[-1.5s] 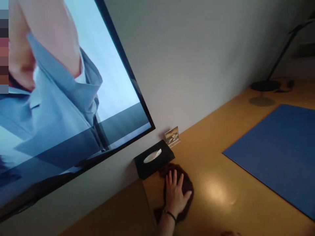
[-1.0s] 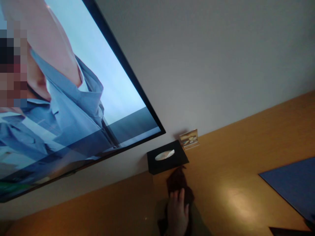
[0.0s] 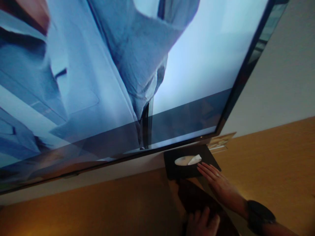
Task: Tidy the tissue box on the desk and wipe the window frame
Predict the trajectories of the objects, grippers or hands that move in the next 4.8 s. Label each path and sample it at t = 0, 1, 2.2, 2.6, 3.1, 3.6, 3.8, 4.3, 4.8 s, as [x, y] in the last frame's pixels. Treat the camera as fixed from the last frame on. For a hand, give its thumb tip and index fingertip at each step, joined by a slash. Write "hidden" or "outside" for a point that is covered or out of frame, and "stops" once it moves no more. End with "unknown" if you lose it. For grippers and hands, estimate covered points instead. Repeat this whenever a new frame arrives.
black tissue box: [191, 163] [208, 183] [208, 185] [209, 184] [208, 184] stops
dark brown cleaning cloth: [203, 206] [214, 223] stops
white tissue: [189, 160] [208, 180] [206, 177] [210, 178] [207, 175] [205, 174] [204, 175] [203, 176] [201, 178]
left hand: [210, 234]/[209, 211] [198, 178]/[200, 183] [193, 173]/[193, 175] [202, 178]/[203, 179] [199, 179]/[196, 177] [194, 170]/[191, 164] [186, 176]/[188, 175] [189, 178]/[190, 174] [185, 174]/[187, 176]
right hand: [213, 180]/[199, 170] [214, 174]/[213, 178] [217, 175]/[209, 170] [215, 172]/[209, 171] [214, 171]/[212, 173] [217, 172]/[215, 174] [217, 173]/[215, 174] [216, 173]/[213, 171] [203, 187]/[195, 179]

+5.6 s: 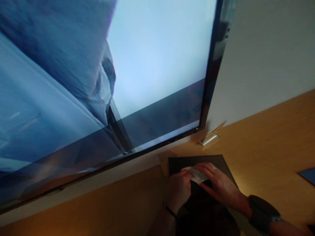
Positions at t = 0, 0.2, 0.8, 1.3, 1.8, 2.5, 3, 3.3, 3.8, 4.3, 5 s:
black tissue box: [200, 175] [200, 175] [200, 175] [200, 175] [200, 175] [200, 175] [200, 175] [200, 173] [193, 174] [195, 200] [198, 195]
dark brown cleaning cloth: [205, 220] [205, 220] [205, 220] [205, 220] [205, 220] [205, 220] [206, 213] [210, 206] [158, 198] [154, 194] [163, 178]
white tissue: [197, 174] [196, 173] [197, 172] [196, 171] [194, 172] [192, 171] [196, 170] [196, 170] [190, 173] [193, 197] [191, 195]
left hand: [188, 181]/[196, 178] [188, 179]/[196, 175] [184, 174]/[191, 175] [183, 173]/[191, 170] [184, 171]/[191, 166] [179, 174]/[187, 167] outside/[230, 222] [228, 211]/[231, 194] [155, 187]/[154, 175] [153, 187]/[160, 172] [159, 195]/[171, 184]
right hand: [200, 181]/[196, 173] [207, 180]/[201, 173] [212, 175]/[205, 172] [211, 173]/[206, 171] [194, 165]/[193, 166] [196, 164]/[195, 165] [230, 174]/[226, 164] [234, 185]/[228, 169] [222, 177]/[215, 163] [207, 202]/[192, 176] [210, 218]/[190, 199]

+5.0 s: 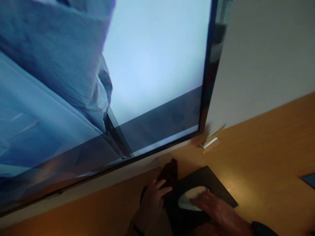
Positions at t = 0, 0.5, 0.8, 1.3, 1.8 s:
black tissue box: [198, 199] [178, 161] stops
dark brown cleaning cloth: [162, 182] [147, 224] [151, 220] [158, 201] [215, 191]
white tissue: [191, 199] [172, 160] [174, 160] [173, 158] [177, 156]
left hand: [158, 198]/[171, 187] [142, 230]/[145, 214] [143, 215]/[145, 198] [154, 192]/[152, 188] [241, 216]/[235, 190]
right hand: [210, 223]/[190, 203] [180, 173]/[172, 157] [182, 173]/[173, 157] [180, 172]/[174, 154] [228, 136]/[230, 126]

